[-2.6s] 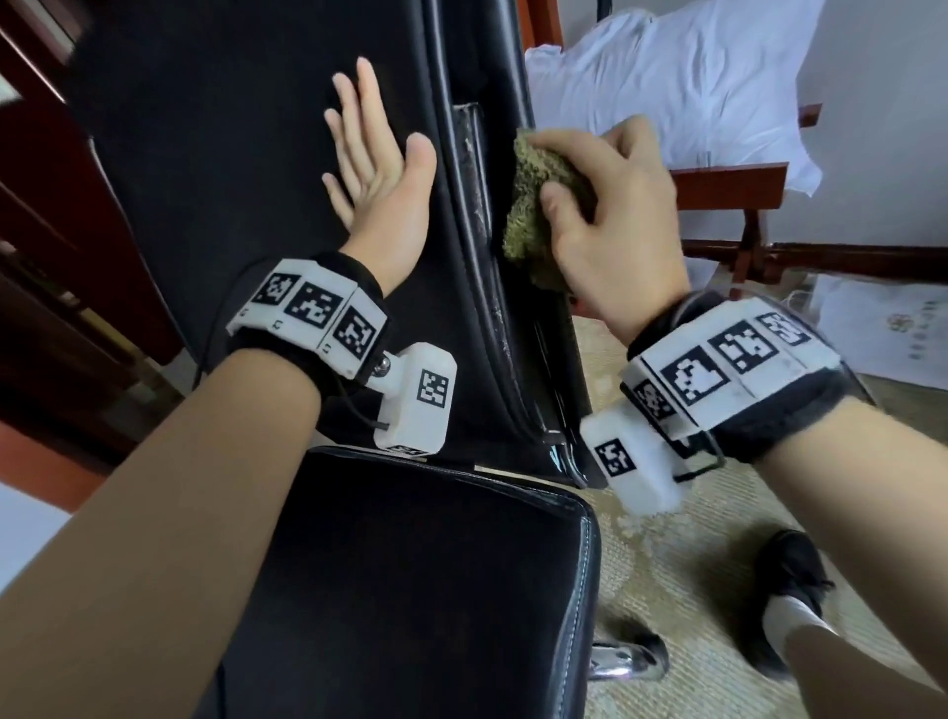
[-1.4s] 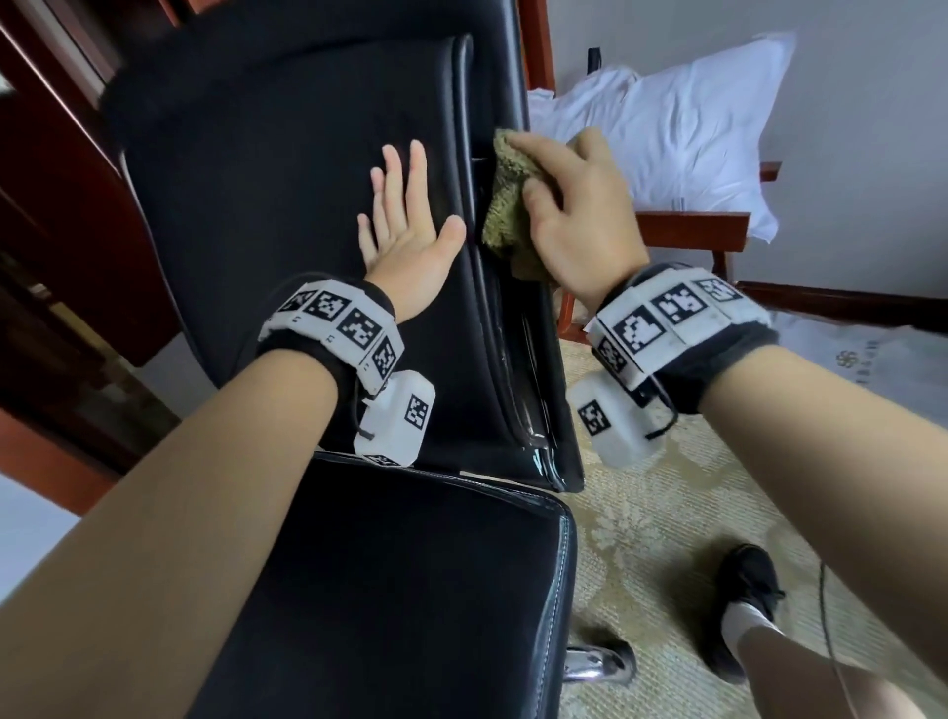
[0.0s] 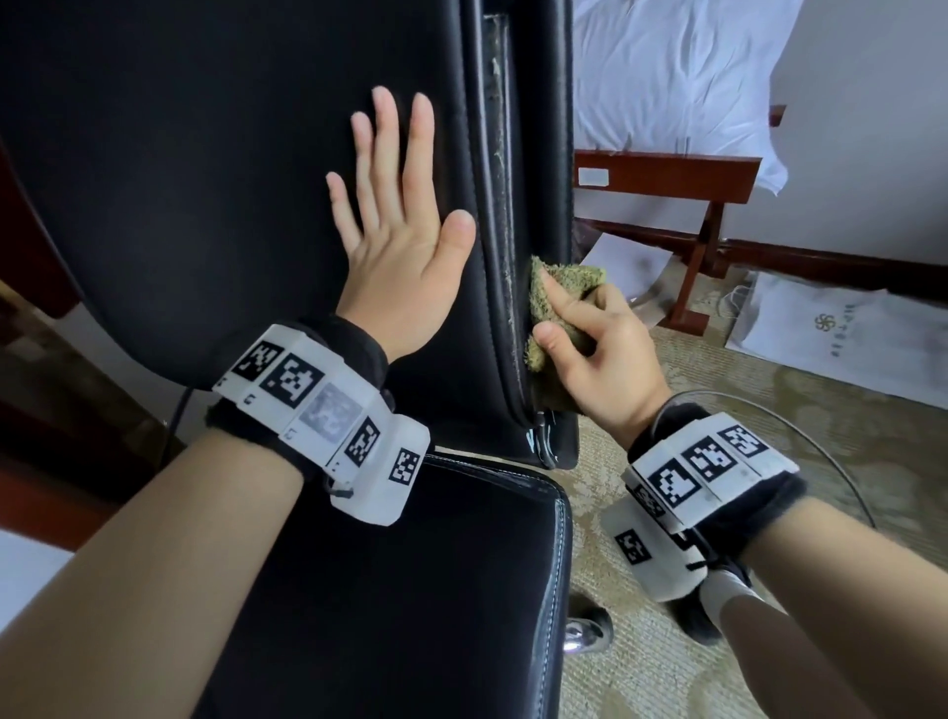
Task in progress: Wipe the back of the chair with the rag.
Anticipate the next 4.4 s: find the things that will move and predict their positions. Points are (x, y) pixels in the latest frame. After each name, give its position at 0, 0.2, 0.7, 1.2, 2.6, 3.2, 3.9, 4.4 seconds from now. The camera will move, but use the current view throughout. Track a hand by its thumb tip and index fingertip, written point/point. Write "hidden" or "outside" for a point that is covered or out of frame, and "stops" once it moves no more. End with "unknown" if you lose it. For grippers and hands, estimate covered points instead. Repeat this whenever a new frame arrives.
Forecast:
olive green rag: (557, 319) (562, 364) (550, 249) (554, 307) (532, 167) (556, 354) (556, 417) (547, 349)
left hand: (447, 217)/(408, 93) (447, 216)/(408, 97) (447, 217)/(407, 95) (453, 203)/(406, 99) (451, 222)/(407, 102) (463, 307)/(418, 234) (466, 318)/(411, 251) (465, 327)/(412, 256)
right hand: (536, 317)/(553, 255) (546, 364)/(544, 313) (562, 212)/(550, 155) (554, 294)/(542, 257) (506, 141)/(530, 62) (551, 350)/(558, 293) (554, 416)/(554, 367) (553, 340)/(553, 292)

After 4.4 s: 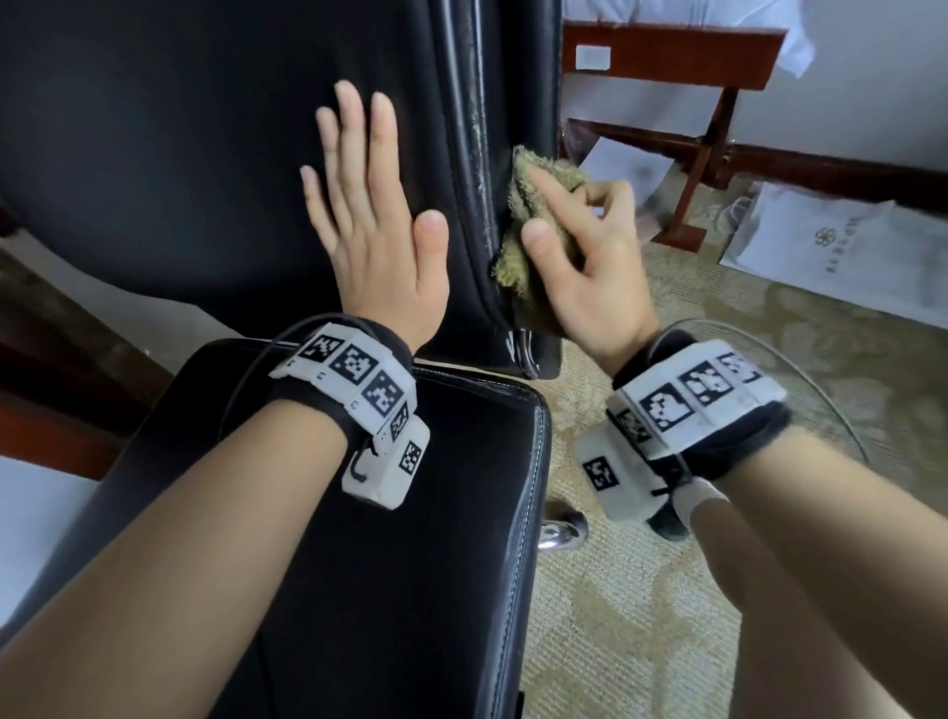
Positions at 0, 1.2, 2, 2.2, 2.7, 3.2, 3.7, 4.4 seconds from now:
olive green rag: (529, 230) (551, 342) (565, 354) (539, 301) (530, 344) (589, 312) (543, 301) (569, 343)
right hand: (535, 216)/(537, 160) (562, 310)/(570, 266) (568, 339)/(587, 297) (536, 308)/(557, 247) (528, 340)/(531, 304) (614, 287)/(629, 243) (550, 278)/(570, 244) (604, 311)/(629, 272)

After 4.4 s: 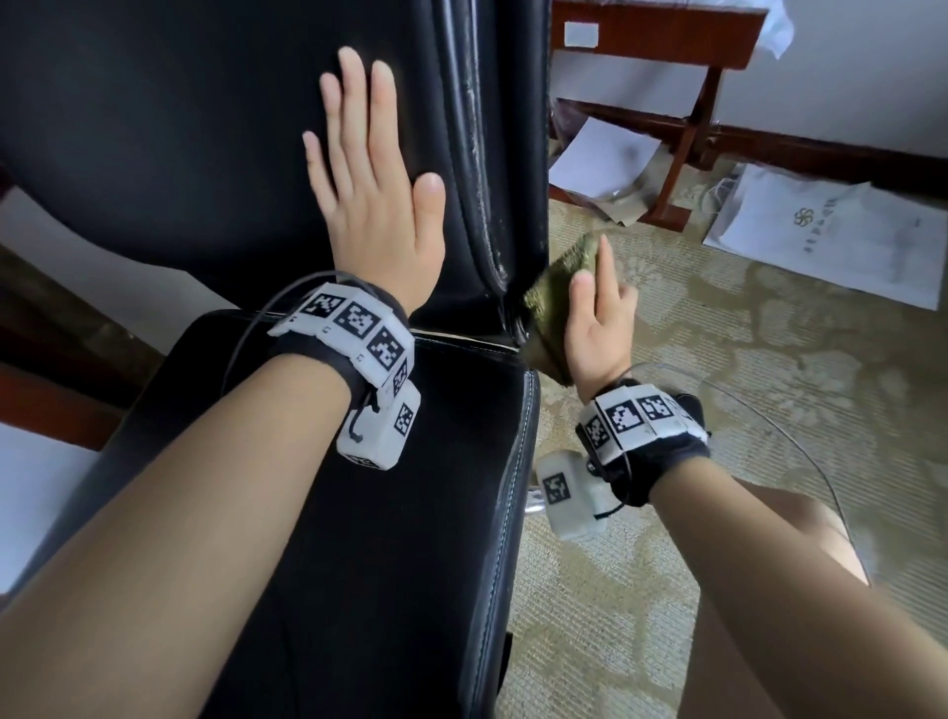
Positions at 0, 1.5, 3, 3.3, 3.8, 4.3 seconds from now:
olive green rag: (555, 305) (534, 332) (490, 348) (513, 338) (491, 338) (480, 343)
left hand: (422, 165)/(362, 72) (424, 178)/(363, 87) (406, 217)/(352, 119) (406, 205)/(348, 126) (408, 202)/(348, 122) (407, 210)/(349, 122)
right hand: (588, 274)/(611, 238) (541, 306)/(551, 274) (511, 322)/(527, 296) (553, 316)/(563, 300) (516, 321)/(521, 287) (503, 327)/(536, 313)

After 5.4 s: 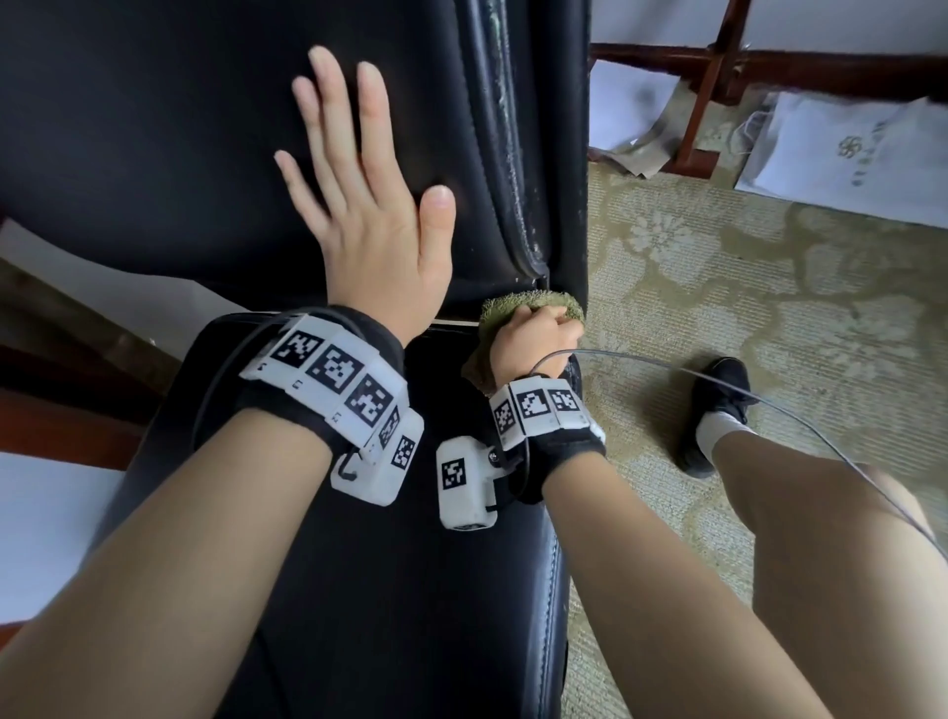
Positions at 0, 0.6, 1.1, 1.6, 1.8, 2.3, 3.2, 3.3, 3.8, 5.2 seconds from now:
olive green rag: (518, 320) (510, 307) (593, 330) (585, 346) (613, 358) (574, 316) (608, 342) (635, 318) (551, 321) (558, 288)
left hand: (430, 168)/(345, 78) (428, 180)/(348, 79) (428, 182)/(344, 79) (434, 164)/(336, 81) (438, 165)/(339, 85) (436, 168)/(339, 87) (437, 176)/(334, 100) (433, 177)/(331, 98) (434, 176)/(339, 88) (439, 182)/(349, 103)
right hand: (530, 301)/(568, 296) (496, 309)/(540, 278) (598, 293)/(636, 283) (574, 338)/(586, 324) (600, 343)/(620, 327) (558, 318)/(576, 310) (611, 315)/(619, 307) (643, 281)/(637, 284) (550, 286)/(607, 273) (549, 275)/(609, 265)

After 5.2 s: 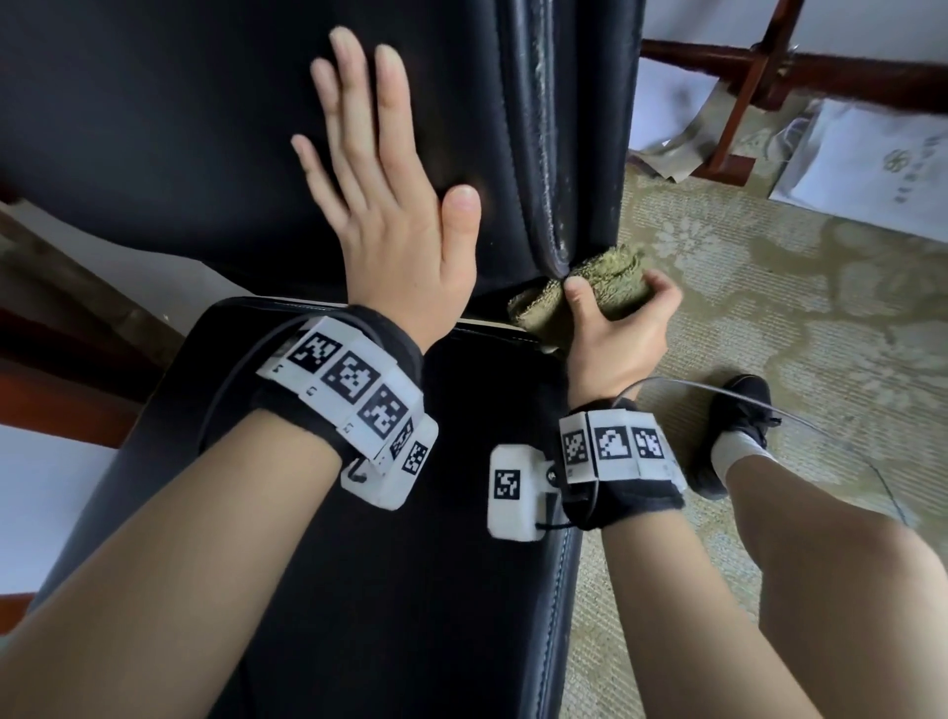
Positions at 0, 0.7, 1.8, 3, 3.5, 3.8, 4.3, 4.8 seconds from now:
olive green rag: (581, 293) (568, 314) (596, 327) (643, 360) (582, 306) (579, 326) (568, 307) (553, 298)
left hand: (459, 165)/(363, 69) (460, 161)/(364, 64) (457, 163)/(364, 64) (458, 178)/(367, 68) (458, 187)/(368, 68) (459, 182)/(367, 66) (463, 180)/(372, 63) (455, 164)/(365, 66)
right hand: (572, 278)/(639, 272) (566, 292)/(632, 273) (584, 307)/(621, 305) (633, 343)/(673, 341) (572, 284)/(643, 262) (574, 308)/(619, 302) (562, 283)/(617, 285) (543, 290)/(615, 264)

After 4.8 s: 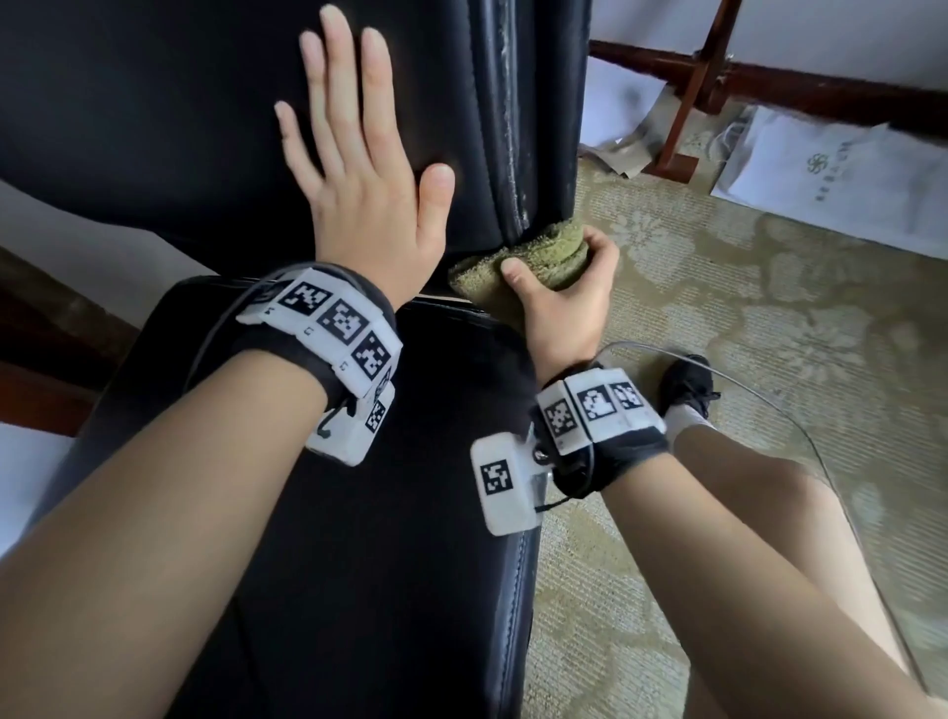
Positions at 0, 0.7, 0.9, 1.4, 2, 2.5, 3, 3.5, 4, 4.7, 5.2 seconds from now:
olive green rag: (518, 270) (520, 292) (522, 269) (552, 286) (541, 253) (535, 268) (528, 186) (463, 198) (305, 348) (87, 288) (196, 323)
left hand: (433, 138)/(350, 46) (431, 158)/(347, 42) (426, 155)/(347, 44) (439, 137)/(348, 47) (431, 166)/(347, 48) (427, 194)/(353, 58) (383, 215)/(389, 124) (425, 262)/(425, 246) (181, 215)/(168, 177) outside outside/(59, 144)
right hand: (510, 262)/(573, 240) (527, 273)/(584, 272) (517, 254)/(581, 235) (574, 262)/(624, 248) (542, 227)/(575, 191) (550, 209)/(567, 188) (488, 100)/(532, 55) outside outside/(398, 159) (162, 324)/(108, 324) (192, 257)/(111, 228)

